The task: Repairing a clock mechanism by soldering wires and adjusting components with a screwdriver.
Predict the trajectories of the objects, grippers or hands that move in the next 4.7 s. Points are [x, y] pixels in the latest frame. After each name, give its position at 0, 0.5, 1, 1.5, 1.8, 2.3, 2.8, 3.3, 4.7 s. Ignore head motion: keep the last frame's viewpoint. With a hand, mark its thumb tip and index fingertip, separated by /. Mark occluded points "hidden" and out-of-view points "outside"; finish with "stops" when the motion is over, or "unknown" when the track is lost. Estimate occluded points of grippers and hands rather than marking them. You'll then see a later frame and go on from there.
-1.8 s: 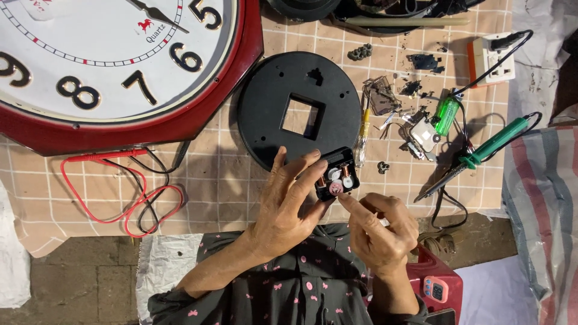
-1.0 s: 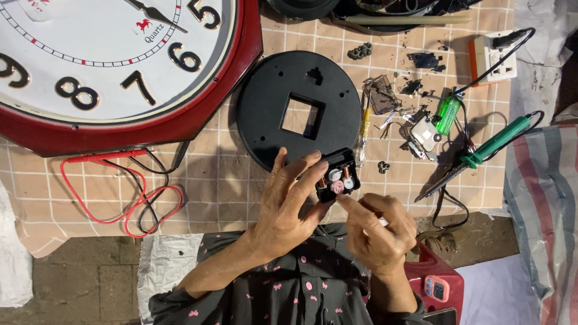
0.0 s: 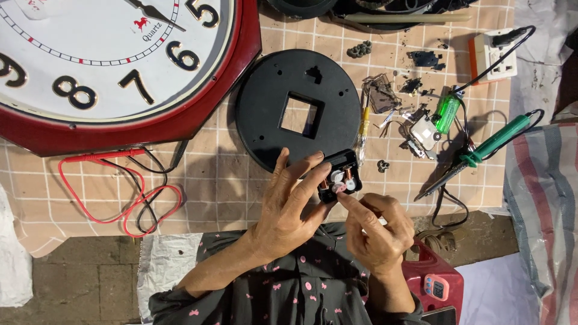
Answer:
small black clock mechanism with gears: [338, 176] [339, 176] [339, 177] [339, 180] [338, 180] [339, 180] [344, 183] [345, 183] [317, 136]
left hand: [329, 194]/[325, 168] [330, 195]/[326, 168] [332, 196]/[329, 170] [336, 199]/[330, 172] [336, 199]/[329, 171] [335, 199]/[327, 169] [337, 201]/[335, 173] [333, 202]/[334, 173] [321, 153]/[296, 121]
right hand: [368, 200]/[344, 192] [372, 196]/[353, 188] [353, 193]/[360, 187] [346, 190]/[348, 188] [342, 187]/[347, 184] [382, 206]/[368, 213] [369, 205]/[346, 206] [376, 204]/[350, 199] [409, 166]/[410, 157]

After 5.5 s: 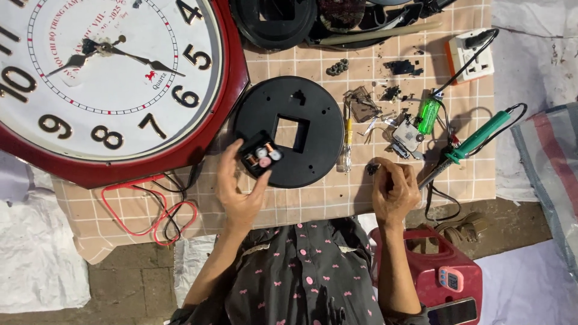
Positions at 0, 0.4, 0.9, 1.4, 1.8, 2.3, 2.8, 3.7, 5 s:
small black clock mechanism with gears: [258, 154] [259, 151] [259, 149] [260, 148] [261, 148] [260, 148] [259, 148] [256, 148] [298, 162]
translucent plastic mechanism cover: [406, 136] [406, 136] [406, 136] [406, 136] [406, 136] [404, 133] [413, 164] [381, 149] [372, 137]
left hand: [269, 167]/[238, 147] [268, 168]/[230, 145] [268, 164]/[230, 141] [269, 163]/[231, 139] [268, 163]/[230, 139] [270, 162]/[231, 139] [268, 162]/[231, 139] [267, 162]/[228, 139] [301, 176]/[277, 145]
right hand: [383, 166]/[377, 160] [384, 166]/[379, 162] [386, 165]/[380, 161] [387, 166]/[383, 160] [391, 168]/[389, 161] [402, 143]/[417, 123] [409, 170]/[431, 154] [370, 152]/[387, 134] [435, 157]/[445, 149]

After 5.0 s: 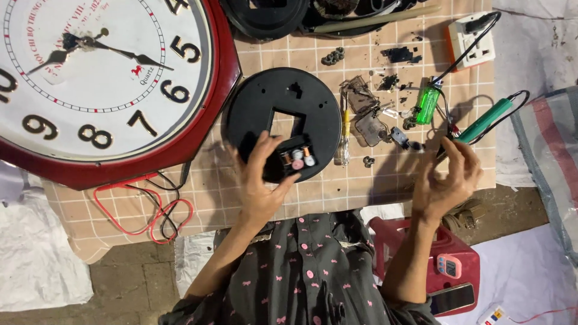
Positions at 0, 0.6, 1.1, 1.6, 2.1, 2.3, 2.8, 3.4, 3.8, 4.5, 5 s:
green soldering iron: [466, 136] [466, 136] [466, 136] [466, 137] [469, 140] [482, 145] [439, 101] [411, 101] [407, 101] stops
left hand: [298, 171]/[272, 140] [307, 174]/[289, 138] outside unknown
right hand: [435, 148]/[445, 139] [438, 160]/[475, 149] [434, 157]/[478, 149] [428, 156]/[474, 150] [443, 156]/[472, 148] [476, 171]/[481, 165] [440, 124]/[422, 101] [375, 120]/[393, 96] [368, 119]/[387, 96] stops

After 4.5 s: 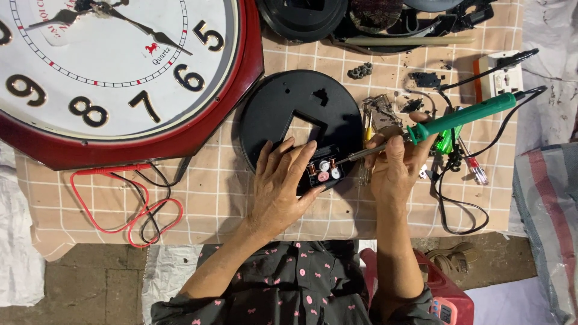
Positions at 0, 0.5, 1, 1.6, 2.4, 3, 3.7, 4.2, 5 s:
green soldering iron: [433, 127] [432, 127] [431, 127] [436, 130] [434, 130] [437, 135] [437, 142] [433, 134] [417, 139]
right hand: [398, 138]/[419, 117] [399, 138]/[421, 117] [398, 138]/[418, 119] [404, 140]/[421, 121] [398, 142]/[421, 122] [399, 145]/[420, 128] [399, 150]/[421, 135] [401, 147]/[417, 128] [388, 154]/[400, 132]

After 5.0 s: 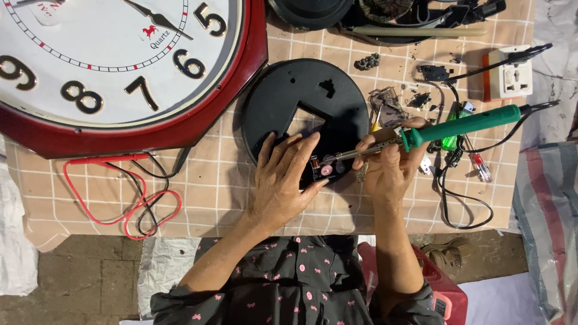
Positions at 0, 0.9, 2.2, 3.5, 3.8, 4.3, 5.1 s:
green soldering iron: [426, 134] [416, 133] [416, 136] [443, 131] [436, 131] [432, 125] [407, 120]
right hand: [396, 149]/[409, 126] [385, 145]/[400, 125] [386, 148]/[399, 130] [420, 142]/[428, 127] [408, 140]/[420, 125] [406, 132]/[417, 118] [375, 130]/[389, 113]

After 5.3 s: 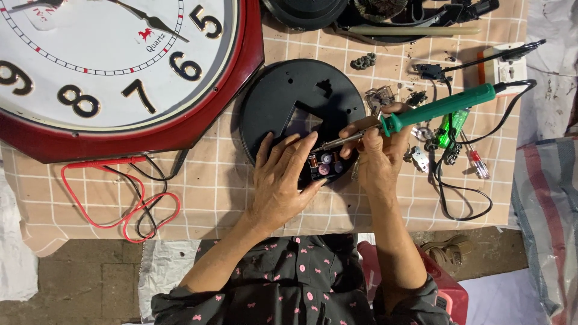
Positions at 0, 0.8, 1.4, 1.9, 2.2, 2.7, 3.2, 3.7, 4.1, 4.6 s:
left hand: [324, 175]/[316, 133] [326, 175]/[313, 155] [326, 175]/[312, 153] [325, 176]/[311, 152] [325, 176]/[312, 151] [327, 176]/[313, 148] stops
right hand: [375, 129]/[388, 111] [375, 131]/[387, 113] [374, 130]/[386, 115] [374, 132]/[385, 118] [374, 132]/[385, 119] [374, 132]/[389, 118] [376, 136]/[391, 116] [385, 133]/[398, 118] [381, 132]/[394, 120] [380, 134]/[394, 122]

